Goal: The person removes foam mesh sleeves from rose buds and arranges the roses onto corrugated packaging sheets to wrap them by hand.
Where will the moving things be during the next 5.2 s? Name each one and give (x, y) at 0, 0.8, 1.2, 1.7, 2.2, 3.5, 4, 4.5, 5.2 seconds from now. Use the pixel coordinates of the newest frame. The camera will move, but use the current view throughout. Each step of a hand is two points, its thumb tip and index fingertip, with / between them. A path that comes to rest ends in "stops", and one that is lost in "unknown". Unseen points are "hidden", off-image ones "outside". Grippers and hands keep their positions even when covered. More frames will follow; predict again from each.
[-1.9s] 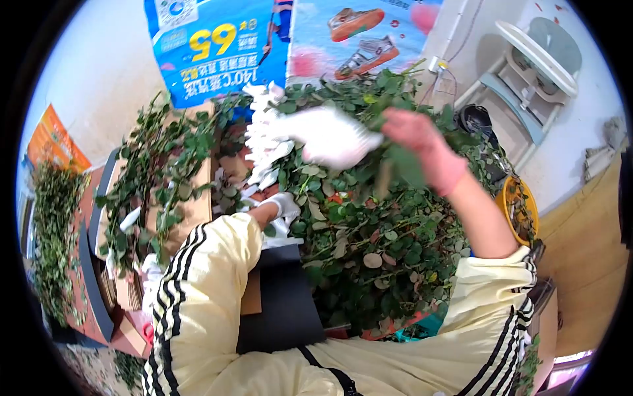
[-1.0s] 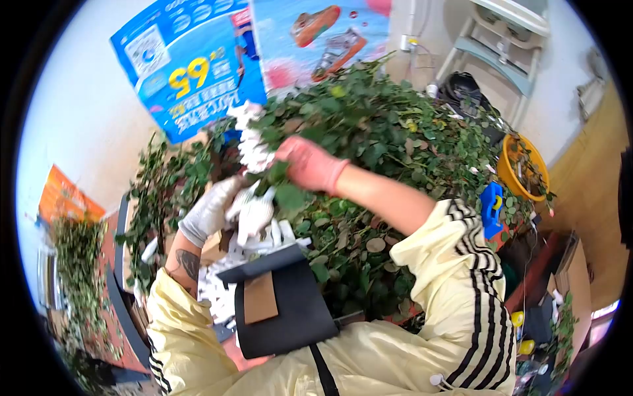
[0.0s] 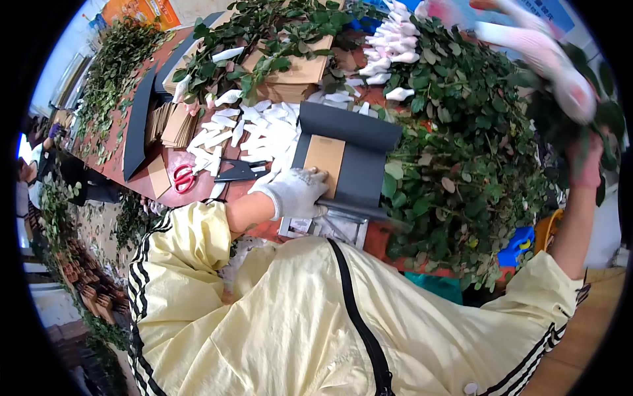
bunch of roses with white mesh sleeves: (574, 114) (374, 177) (375, 174) (371, 166) stops
single pink rose with leafy stem: hidden (375, 187) (373, 182) (374, 183) (374, 183) (367, 192) (363, 196) (364, 196) (366, 191)
black corrugated wrapping sheet: (346, 166) (336, 158) (342, 163) (341, 171) stops
small brown cardboard piece: (323, 166) (313, 158) (315, 166) stops
left hand: (321, 213)/(321, 190) (315, 207)/(309, 201) (317, 207)/(313, 198) (304, 211)/(304, 193) (305, 211)/(306, 195) (300, 175)/(301, 164) (298, 181)/(306, 168) (291, 175)/(291, 171) (293, 166)/(290, 161)
right hand: (574, 121)/(580, 103) (355, 192)/(364, 168) (364, 180)/(377, 151) (338, 207)/(347, 187) (334, 208)/(343, 191) (348, 195)/(335, 175) (331, 192)/(327, 169) (334, 193)/(326, 169) (336, 190)/(331, 169)

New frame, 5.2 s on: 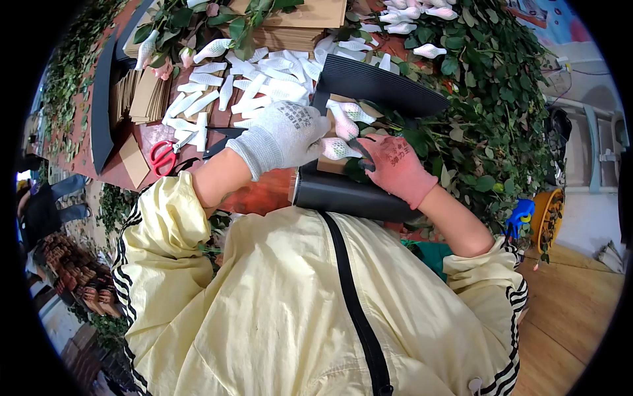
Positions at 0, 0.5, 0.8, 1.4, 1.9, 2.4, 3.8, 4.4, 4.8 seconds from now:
single pink rose with leafy stem: (391, 161) (380, 163) (382, 160) (378, 160) (381, 161) (385, 168) (564, 245) (568, 281) (556, 299)
white foam mesh sleeve: (334, 148) (318, 150) (322, 146) (222, 136) hidden hidden hidden hidden hidden
left hand: (316, 143)/(310, 134) (287, 149)/(284, 142) (308, 156)/(307, 135) (235, 147)/(235, 138) (343, 200)/(341, 181) (330, 173)/(334, 162) (364, 156)/(363, 141) stops

